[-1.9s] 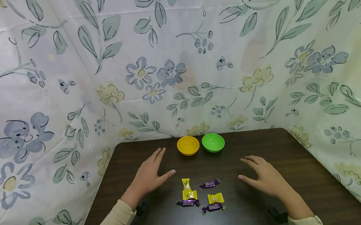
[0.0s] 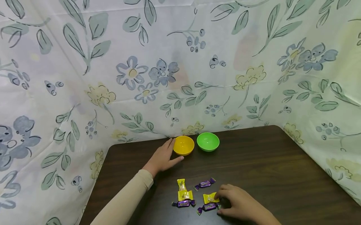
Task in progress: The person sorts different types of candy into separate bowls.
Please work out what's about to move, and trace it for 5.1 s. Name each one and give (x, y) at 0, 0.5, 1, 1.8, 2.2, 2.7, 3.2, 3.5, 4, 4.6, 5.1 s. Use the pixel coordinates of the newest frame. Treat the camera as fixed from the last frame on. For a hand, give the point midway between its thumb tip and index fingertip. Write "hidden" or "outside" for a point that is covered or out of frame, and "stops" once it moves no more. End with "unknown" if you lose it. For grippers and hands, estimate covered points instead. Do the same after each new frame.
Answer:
purple wrapped candy: (209, 207) (209, 207) (209, 207) (208, 209) (208, 209) (210, 204) (213, 191) (215, 178) (215, 165) (205, 148) (197, 145)
right hand: (215, 208) (214, 211) (213, 212) (211, 212) (211, 212) (214, 207) (216, 194) (220, 182) (219, 167) (209, 152) (201, 148)

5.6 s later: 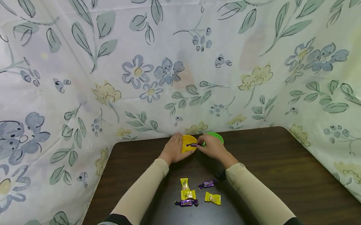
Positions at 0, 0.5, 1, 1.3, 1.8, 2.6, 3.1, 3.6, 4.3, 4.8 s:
purple wrapped candy: (193, 145) (187, 149) stops
purple wrapped candy: (208, 184) (208, 184) (208, 184) (208, 184) (208, 184) (209, 184) (208, 184) (205, 185) (199, 186) (198, 186)
right hand: (197, 147) (199, 150) (206, 165) (211, 173) (217, 180) (214, 184) (211, 185) (207, 187) (200, 188) (200, 187)

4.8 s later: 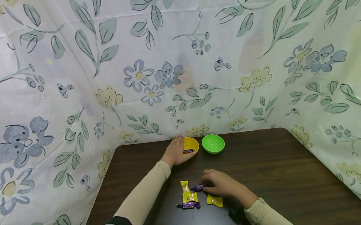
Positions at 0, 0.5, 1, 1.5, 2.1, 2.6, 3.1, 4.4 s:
purple wrapped candy: (200, 187) (202, 185) (202, 182) (205, 174) (208, 170) (207, 171) (207, 171) (211, 153)
right hand: (202, 189) (204, 187) (205, 184) (208, 176) (210, 172) (209, 173) (209, 173) (213, 156)

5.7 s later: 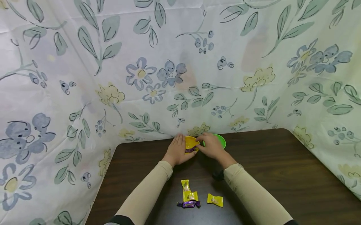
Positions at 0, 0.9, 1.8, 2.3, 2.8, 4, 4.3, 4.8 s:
right hand: (196, 144) (202, 155) (199, 185) (197, 200) (193, 209) stops

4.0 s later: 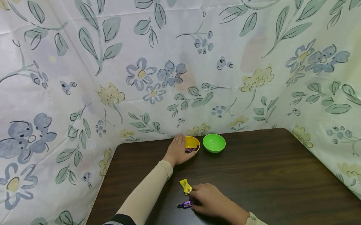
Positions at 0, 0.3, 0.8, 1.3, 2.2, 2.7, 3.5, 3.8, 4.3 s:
purple wrapped candy: (188, 204) (186, 207) (187, 205) (193, 196) (207, 176) (210, 166) (210, 154) (210, 149) (203, 145)
right hand: (192, 208) (190, 209) (192, 207) (196, 199) (210, 179) (213, 169) (212, 157) (210, 152) (205, 148)

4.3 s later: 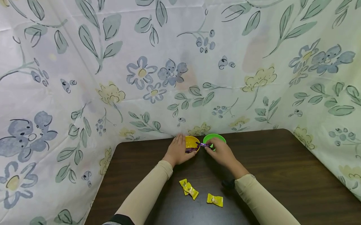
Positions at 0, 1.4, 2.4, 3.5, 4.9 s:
purple wrapped candy: (203, 145) (191, 148) stops
left hand: (190, 144) (190, 143) (190, 143) (189, 142) (188, 151)
right hand: (205, 148) (197, 144) (214, 146) (225, 146) (219, 142)

